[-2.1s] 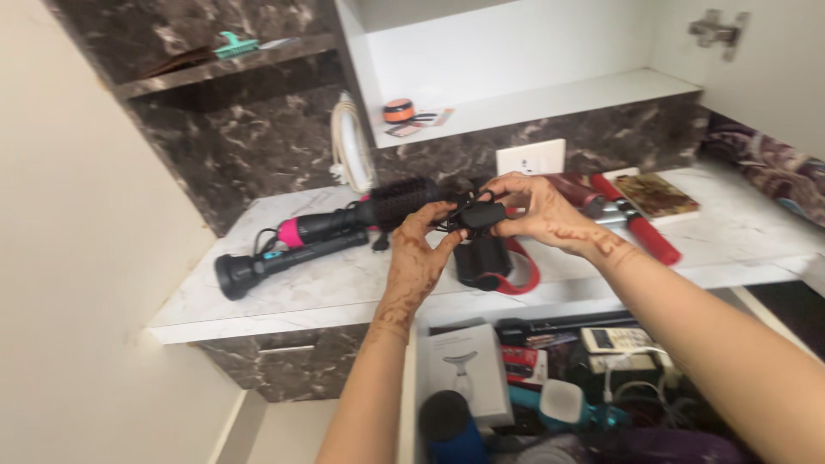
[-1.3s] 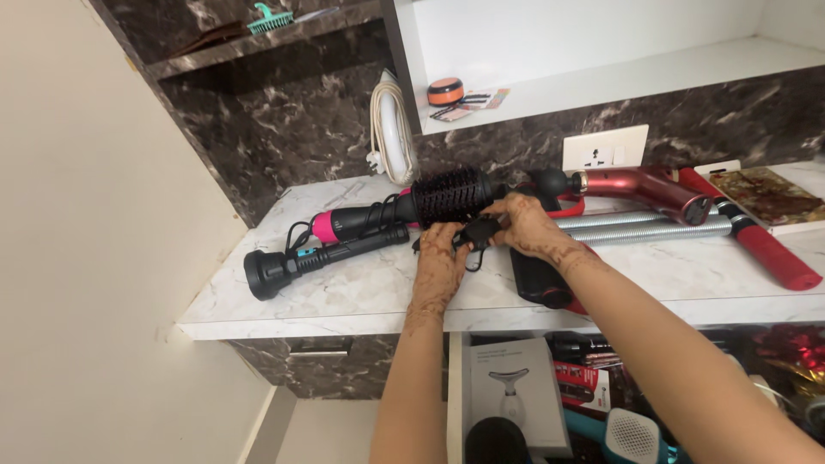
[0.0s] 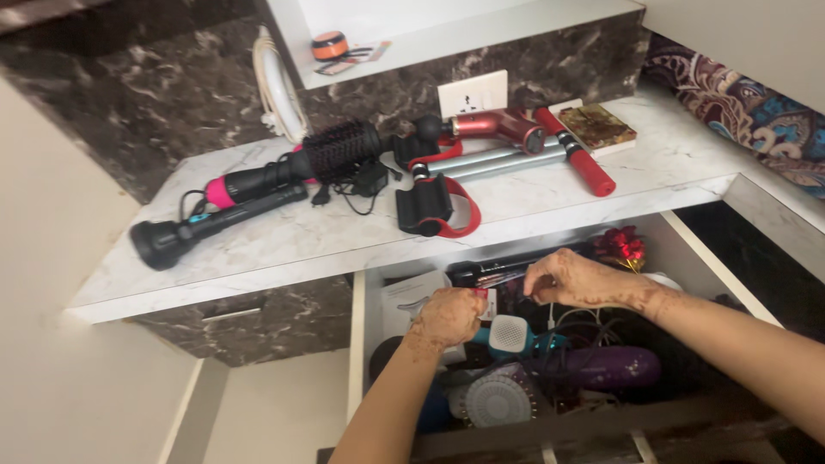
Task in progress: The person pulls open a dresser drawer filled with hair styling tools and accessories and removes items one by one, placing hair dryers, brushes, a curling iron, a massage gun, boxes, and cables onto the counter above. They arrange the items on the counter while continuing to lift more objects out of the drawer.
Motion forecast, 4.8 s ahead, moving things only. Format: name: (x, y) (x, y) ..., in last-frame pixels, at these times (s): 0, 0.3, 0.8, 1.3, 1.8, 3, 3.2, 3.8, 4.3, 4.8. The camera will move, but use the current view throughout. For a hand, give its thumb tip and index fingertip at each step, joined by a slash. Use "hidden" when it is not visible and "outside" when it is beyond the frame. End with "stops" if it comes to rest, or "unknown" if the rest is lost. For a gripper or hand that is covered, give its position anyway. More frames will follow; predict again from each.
long black rod: (503, 267) (503, 267) (515, 270) (512, 278) (517, 272) (487, 195) (514, 159) (573, 99) (589, 111) (590, 112)
left hand: (473, 319)/(473, 316) (483, 309)/(483, 294) (465, 292)/(466, 276) (462, 288)/(463, 274) (476, 311)/(467, 281) (409, 224)/(401, 186) (437, 195)/(426, 159) (512, 120)/(504, 87) (530, 132)/(526, 102) (533, 117)/(519, 99)
right hand: (538, 299)/(529, 295) (559, 281)/(548, 273) (568, 282)/(549, 256) (582, 281)/(560, 258) (562, 266)/(541, 240) (561, 205)/(553, 179) (596, 165)/(580, 138) (636, 110)/(637, 88) (652, 121)/(651, 100) (663, 117)/(654, 96)

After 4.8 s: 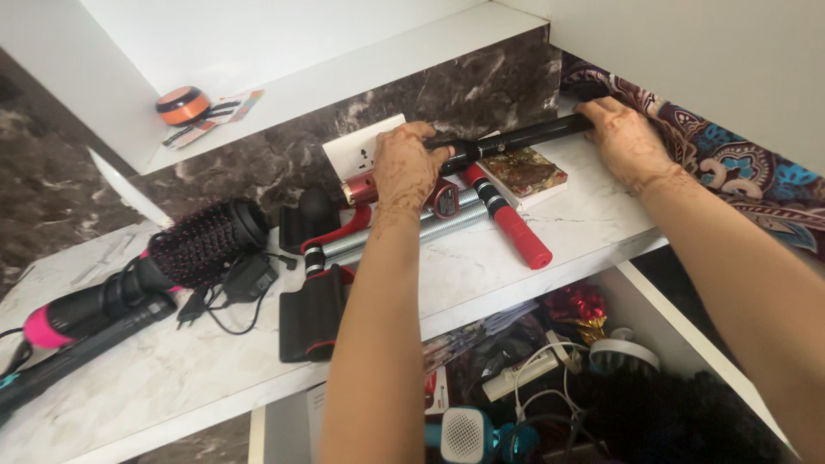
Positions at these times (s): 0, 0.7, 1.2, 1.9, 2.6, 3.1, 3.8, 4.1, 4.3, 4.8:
floral packet with lavender handles: (480, 335) (480, 335) (477, 330) (475, 336) (479, 349) (477, 349) (498, 127) (486, 132) (481, 127) (476, 140)
left hand: (451, 153)/(433, 134) (427, 367)/(428, 352) (438, 353)/(437, 332) (454, 371)/(453, 357) (450, 378)/(443, 333) (441, 379)/(443, 344) (446, 147)/(459, 108) (437, 158)/(437, 138) (438, 149)/(438, 130) (432, 159)/(426, 136)
right hand: (592, 132)/(578, 109) (516, 311)/(497, 301) (513, 324)/(490, 309) (521, 337)/(504, 318) (491, 326)/(488, 322) (528, 343)/(501, 321) (567, 120)/(530, 101) (544, 120)/(534, 118) (539, 116)/(530, 101) (546, 133)/(523, 124)

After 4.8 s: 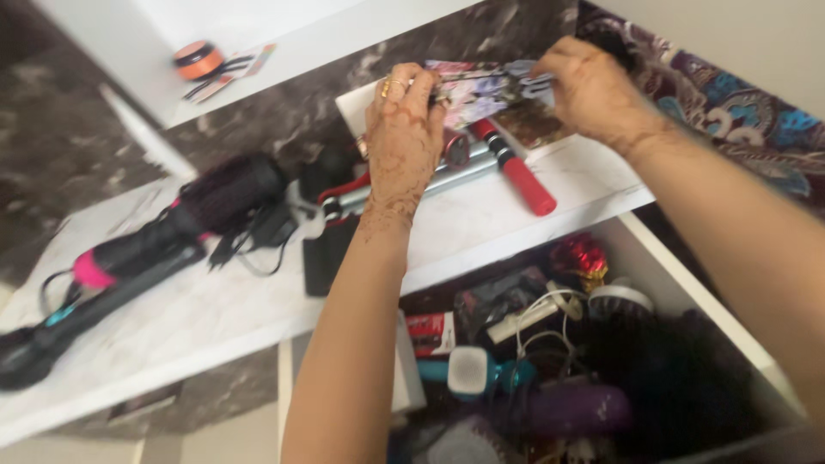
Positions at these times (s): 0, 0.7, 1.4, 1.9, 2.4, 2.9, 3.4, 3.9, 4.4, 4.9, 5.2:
floral packet with lavender handles: (487, 90) hidden hidden hidden hidden (503, 72) stops
blue karaoke microphone: (469, 372) (469, 372) (481, 362) (486, 366) (483, 334) (502, 291) (218, 290) (193, 288) (186, 284) (163, 292) (151, 298)
left hand: (443, 108)/(438, 84) (433, 344)/(438, 332) (459, 352)/(460, 355) (457, 360)/(455, 359) (462, 368)/(455, 334) (448, 337)/(432, 313) (165, 338)/(117, 323) (152, 334)/(126, 320) (152, 332)/(117, 318) (146, 348)/(82, 332) (232, 353)/(194, 325)
right hand: (559, 83)/(536, 74) (477, 315)/(460, 311) (496, 383)/(472, 334) (531, 390)/(534, 352) (524, 340)/(514, 309) (569, 295)/(551, 255) (297, 277)/(283, 230) (250, 274)/(233, 240) (241, 270)/(222, 236) (242, 298)/(204, 265) (341, 350)/(327, 349)

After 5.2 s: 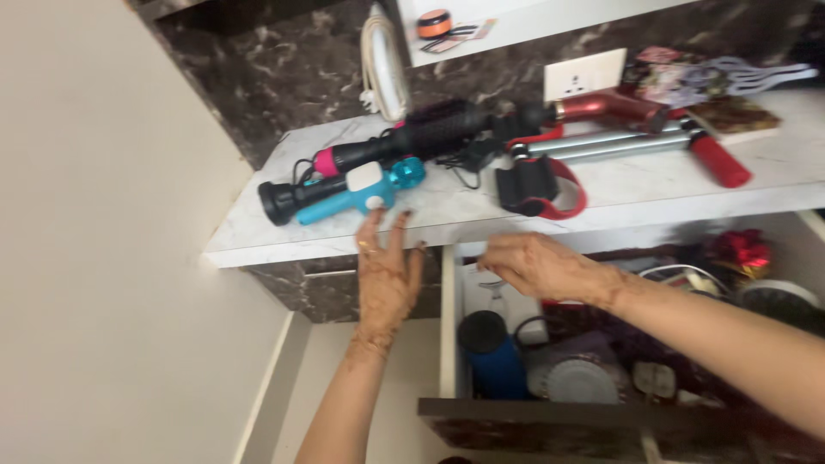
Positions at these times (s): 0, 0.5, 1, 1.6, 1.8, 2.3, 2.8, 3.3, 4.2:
white face massager box: (496, 296) (496, 296) (498, 302) (503, 305) (519, 295) (579, 279) (660, 280) (514, 189) (351, 149)
left hand: (417, 246)/(404, 213) (540, 298)/(542, 295) (480, 298)/(475, 298) (477, 292)/(472, 287) (485, 293)/(472, 282) (554, 273)/(529, 267) (636, 304)/(575, 253) (509, 246)/(447, 181) (354, 188)/(320, 161)
right hand: (497, 271)/(485, 268) (631, 299)/(616, 294) (541, 310)/(546, 301) (521, 318)/(542, 281) (540, 307)/(556, 277) (620, 268)/(610, 252) (700, 257)/(691, 251) (564, 169)/(558, 154) (397, 135)/(389, 125)

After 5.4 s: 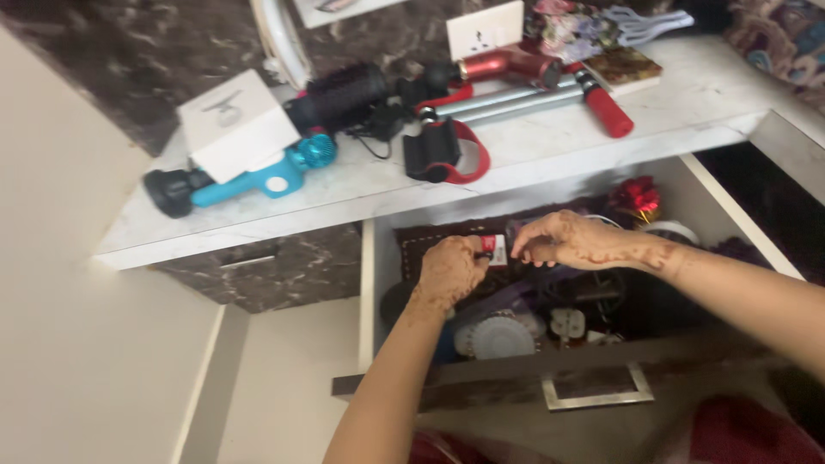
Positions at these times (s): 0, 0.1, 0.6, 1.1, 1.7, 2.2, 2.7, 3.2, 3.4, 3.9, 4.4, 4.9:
small red product box: (490, 249) (490, 249) (482, 261) (490, 268) (491, 257) (490, 242) (346, 148) (228, 102) (225, 100) (231, 103) (220, 100) (206, 100)
left hand: (485, 262)/(477, 258) (481, 264)/(475, 252) (464, 270)/(447, 250) (483, 283)/(474, 283) (483, 275)/(456, 258) (477, 262)/(451, 246) (328, 179)/(295, 151) (208, 132)/(177, 112) (211, 127)/(184, 112) (206, 133)/(194, 116) (206, 137)/(171, 109) (391, 178)/(391, 174)
right hand: (536, 255)/(517, 257) (544, 255)/(521, 256) (517, 267)/(509, 261) (527, 272)/(521, 260) (518, 252)/(522, 253) (532, 230)/(525, 230) (409, 143)/(402, 136) (276, 92)/(274, 82) (273, 88)/(267, 80) (280, 91)/(262, 83) (275, 95)/(259, 59) (426, 136)/(402, 133)

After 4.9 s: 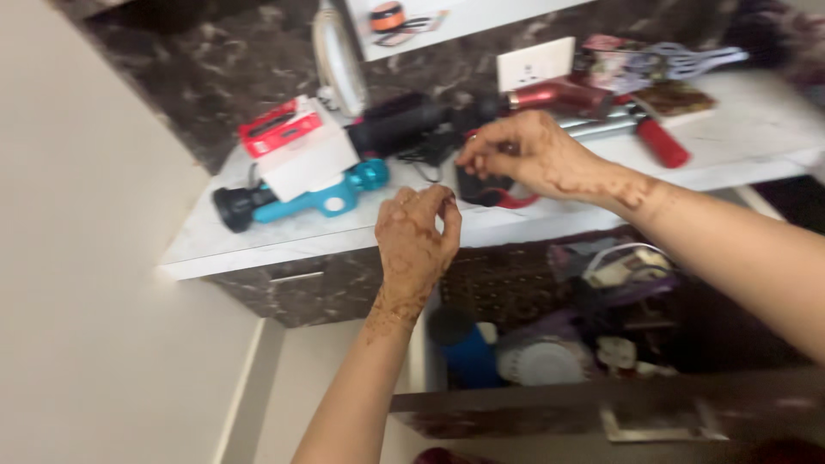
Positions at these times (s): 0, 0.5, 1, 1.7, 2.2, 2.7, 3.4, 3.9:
cream remote control with display: (625, 268) (625, 268) (623, 277) (626, 285) (630, 285) (649, 253) (717, 135) (704, 127)
left hand: (451, 203)/(450, 200) (561, 265)/(557, 267) (593, 279)/(596, 277) (602, 313)/(605, 277) (608, 302)/(606, 283) (617, 266)/(619, 259) (669, 152)/(669, 151) (672, 146)/(667, 150)
right hand: (485, 164)/(461, 161) (628, 243)/(611, 243) (629, 270)/(621, 270) (647, 298)/(617, 268) (649, 295)/(644, 277) (674, 266)/(663, 248) (741, 146)/(731, 132) (728, 144)/(717, 128)

